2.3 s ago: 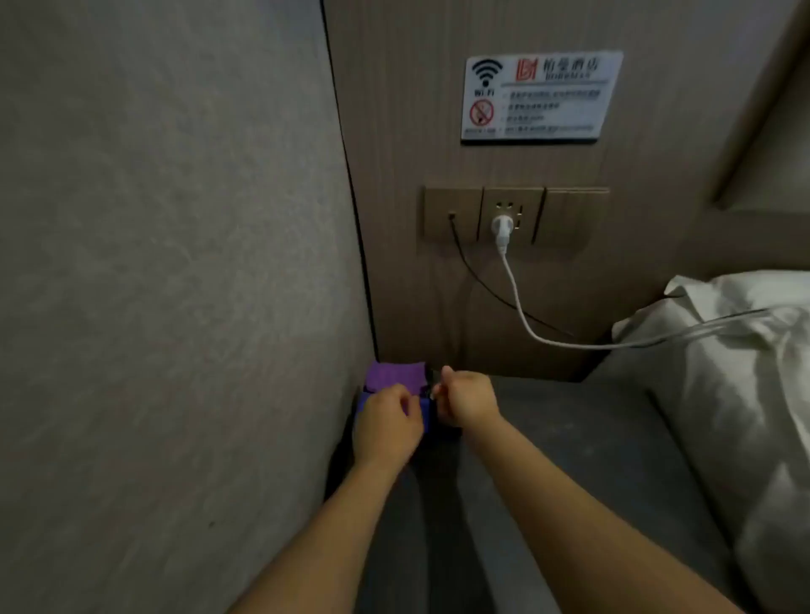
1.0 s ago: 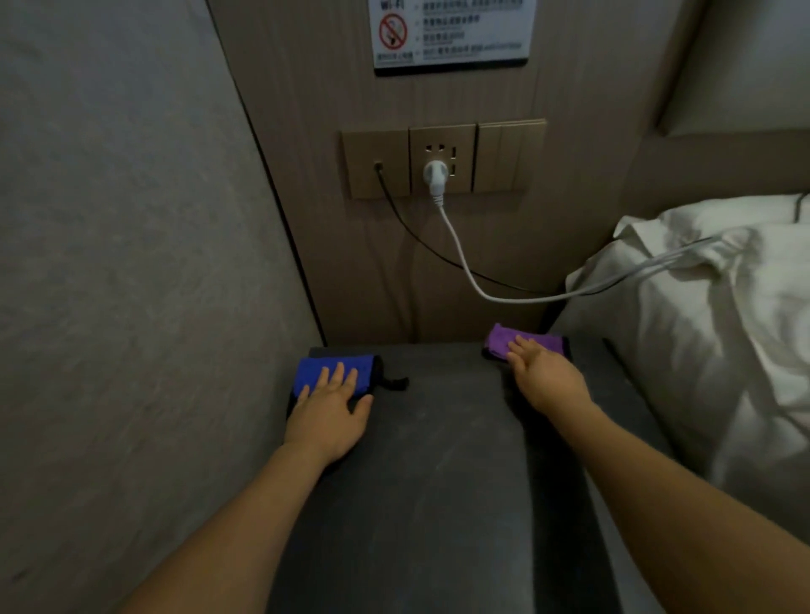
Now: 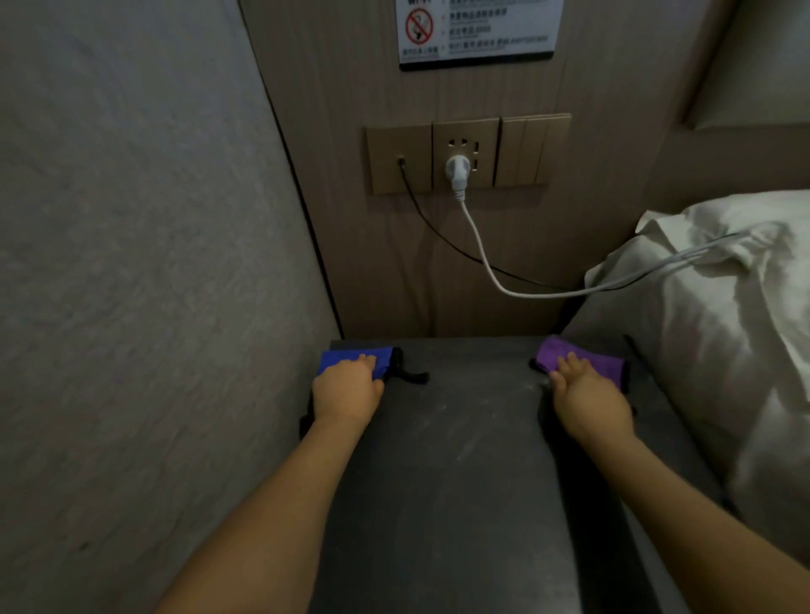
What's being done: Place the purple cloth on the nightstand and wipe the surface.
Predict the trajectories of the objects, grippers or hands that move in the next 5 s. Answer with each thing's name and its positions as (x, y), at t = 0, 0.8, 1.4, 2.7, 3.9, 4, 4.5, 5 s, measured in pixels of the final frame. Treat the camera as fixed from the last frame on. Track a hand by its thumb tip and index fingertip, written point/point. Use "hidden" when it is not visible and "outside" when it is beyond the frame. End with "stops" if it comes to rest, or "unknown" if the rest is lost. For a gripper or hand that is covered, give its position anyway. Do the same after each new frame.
purple cloth: (581, 363) (364, 373) (532, 371) (429, 394) (494, 411) (539, 410) (647, 402) (646, 398)
blue cloth: (358, 363) (347, 319) (361, 358) stops
left hand: (377, 373)/(368, 356) (346, 324)/(340, 332) (391, 378)/(369, 345) (323, 472)/(293, 436) outside/(316, 536) stops
right hand: (555, 372)/(562, 354) (330, 395)/(334, 369) (519, 381)/(508, 366) (401, 408)/(410, 381) (479, 427)/(473, 403) (525, 424)/(516, 400) (641, 417)/(632, 399) (635, 409)/(630, 391)

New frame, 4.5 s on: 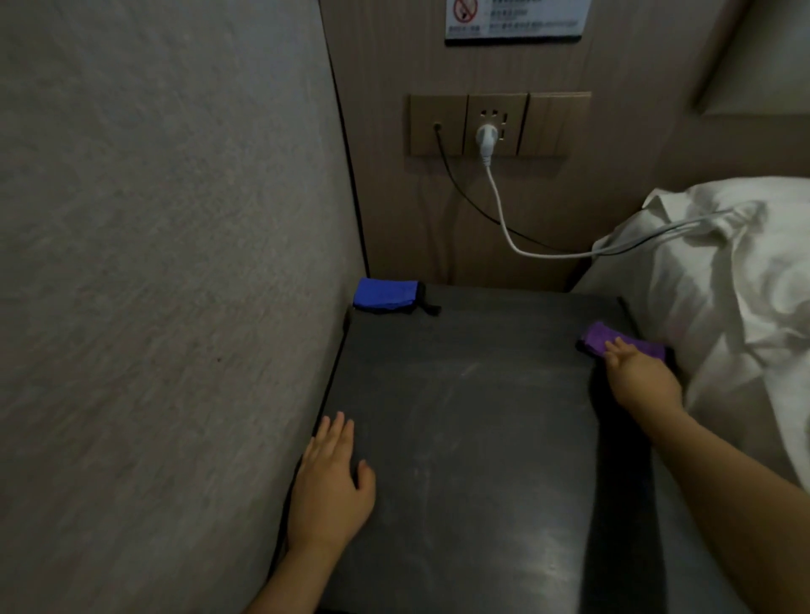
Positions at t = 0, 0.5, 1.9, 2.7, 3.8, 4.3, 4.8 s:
purple cloth: (624, 347) (624, 344) (429, 348) (480, 362) (566, 374) (399, 369) (367, 386)
left hand: (363, 460)/(345, 410) (363, 462)/(345, 412) (359, 332)/(355, 305) (400, 317)/(398, 294) (391, 323)/(392, 304) (385, 327)/(392, 326) (388, 332)/(395, 334)
right hand: (616, 357)/(613, 346) (612, 351)/(612, 340) (406, 358)/(413, 339) (472, 375)/(458, 357) (546, 383)/(546, 365) (378, 385)/(382, 362) (351, 407)/(348, 385)

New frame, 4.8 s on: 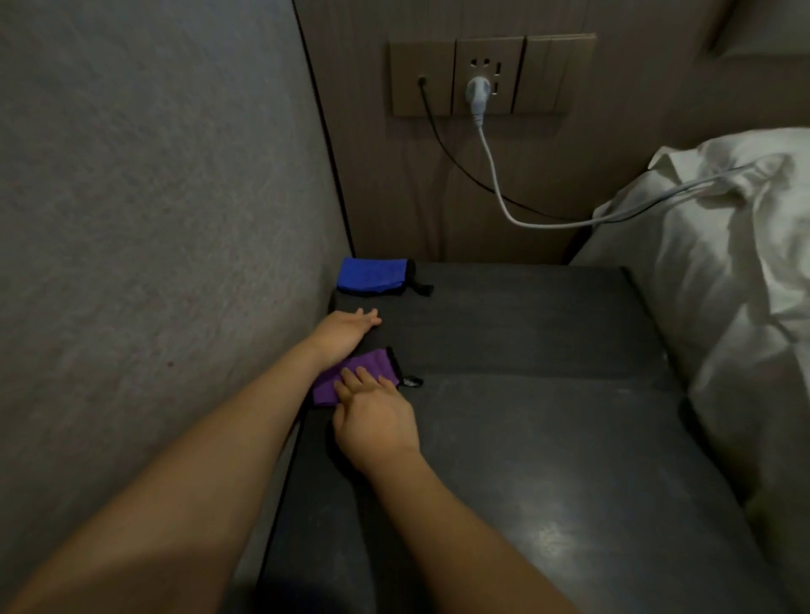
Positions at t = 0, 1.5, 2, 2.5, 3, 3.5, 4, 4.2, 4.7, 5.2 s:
purple cloth: (356, 377) (637, 335) (598, 384) (348, 379) (358, 412) (496, 405) (663, 375) (663, 400) (486, 416) (340, 421)
left hand: (376, 317)/(384, 318) (370, 323)/(381, 317) (373, 322)/(383, 315) (371, 315)/(378, 308) (374, 326)/(379, 306) (370, 328)/(377, 303) (360, 333)/(372, 307) stops
right hand: (339, 402)/(335, 376) (623, 349)/(622, 330) (581, 394)/(575, 373) (328, 405)/(327, 389) (337, 456)/(320, 460) (487, 435)/(470, 431) (648, 391)/(644, 370) (641, 414)/(638, 388) (458, 455)/(455, 448) (303, 466)/(306, 455)

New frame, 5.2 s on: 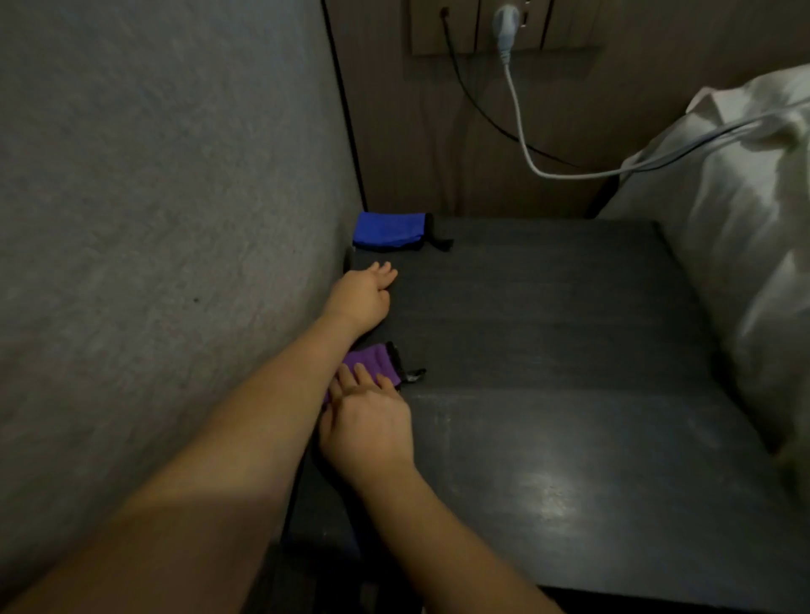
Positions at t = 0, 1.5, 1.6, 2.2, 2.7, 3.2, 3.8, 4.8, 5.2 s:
purple cloth: (362, 372) (712, 371) (718, 378) (592, 412) (363, 413) (373, 438) (614, 435) (697, 441) (474, 439)
left hand: (379, 288)/(393, 262) (379, 296)/(387, 267) (378, 299)/(386, 270) (376, 320)/(385, 290) (374, 319)/(388, 292) (370, 324)/(385, 294) (372, 322)/(384, 292) (364, 339)/(379, 310) (367, 344)/(381, 308)
right hand: (327, 414)/(329, 406) (693, 385)/(686, 359) (694, 391)/(690, 365) (554, 461)/(552, 448) (328, 465)/(335, 457) (351, 493)/(339, 479) (601, 469)/(581, 452) (666, 455)/(666, 421) (442, 491)/(436, 476)

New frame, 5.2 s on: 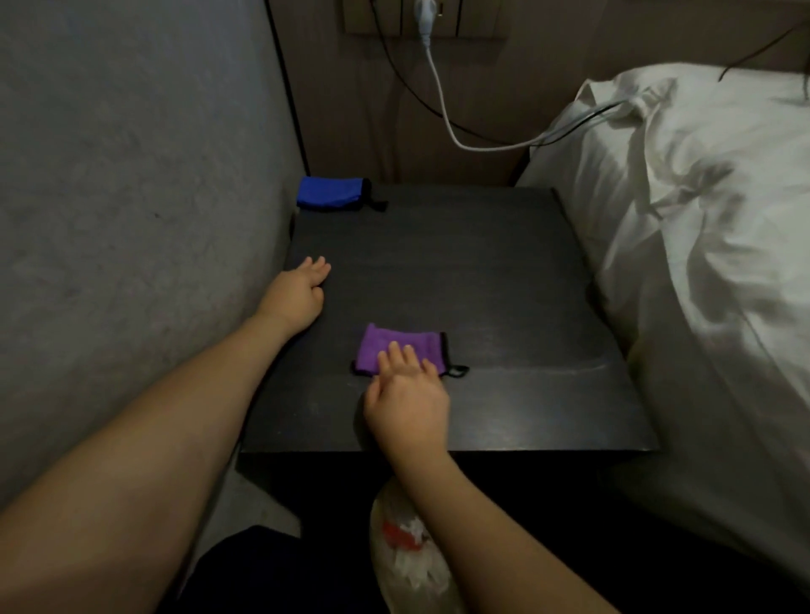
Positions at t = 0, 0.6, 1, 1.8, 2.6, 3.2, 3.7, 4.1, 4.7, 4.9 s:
purple cloth: (402, 351) (286, 372) (401, 374) (597, 333) (573, 369) (315, 375) (310, 400) (461, 393) (606, 350) (610, 359)
left hand: (312, 286)/(324, 257) (311, 282)/(326, 256) (308, 289)/(322, 260) (309, 287)/(321, 261) (327, 309)/(322, 277) (310, 299)/(323, 280) (312, 300)/(323, 280) (322, 304)/(323, 280) stops
right hand: (375, 388)/(373, 387) (265, 410)/(261, 406) (387, 405)/(373, 400) (584, 349)/(578, 329) (548, 385)/(552, 368) (283, 433)/(291, 413) (289, 465)/(286, 435) (449, 429)/(431, 423) (593, 360)/(587, 337) (595, 375)/(588, 355)

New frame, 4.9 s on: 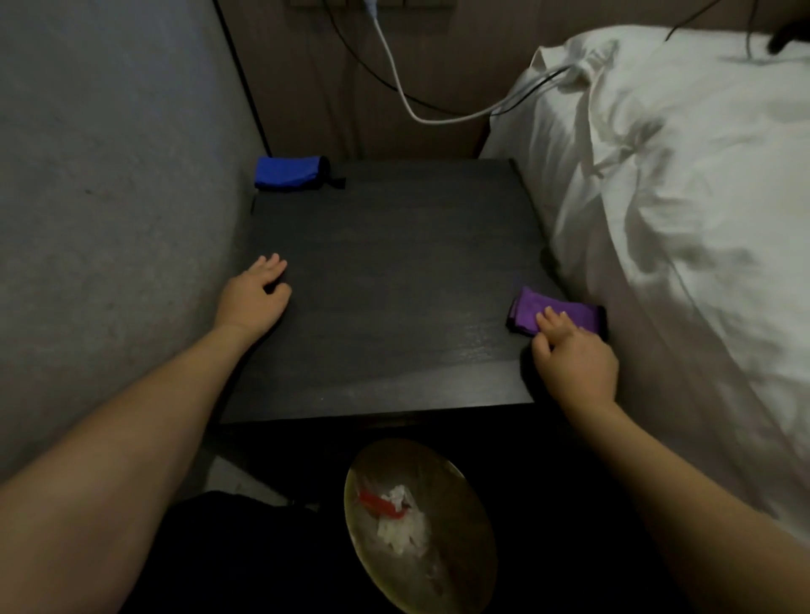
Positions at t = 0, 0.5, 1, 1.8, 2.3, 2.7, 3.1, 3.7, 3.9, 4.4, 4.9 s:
purple cloth: (557, 317) (443, 345) (257, 370) (469, 363) (557, 328) (519, 369) (330, 378) (316, 390) (412, 383) (568, 344) (333, 368)
right hand: (541, 332)/(540, 315) (414, 386)/(414, 376) (228, 415)/(238, 392) (457, 392)/(447, 386) (542, 342)/(541, 323) (494, 397)/(492, 392) (303, 423)/(306, 406) (296, 438)/(287, 426) (396, 419)/(384, 410) (544, 356)/(544, 348) (308, 412)/(309, 396)

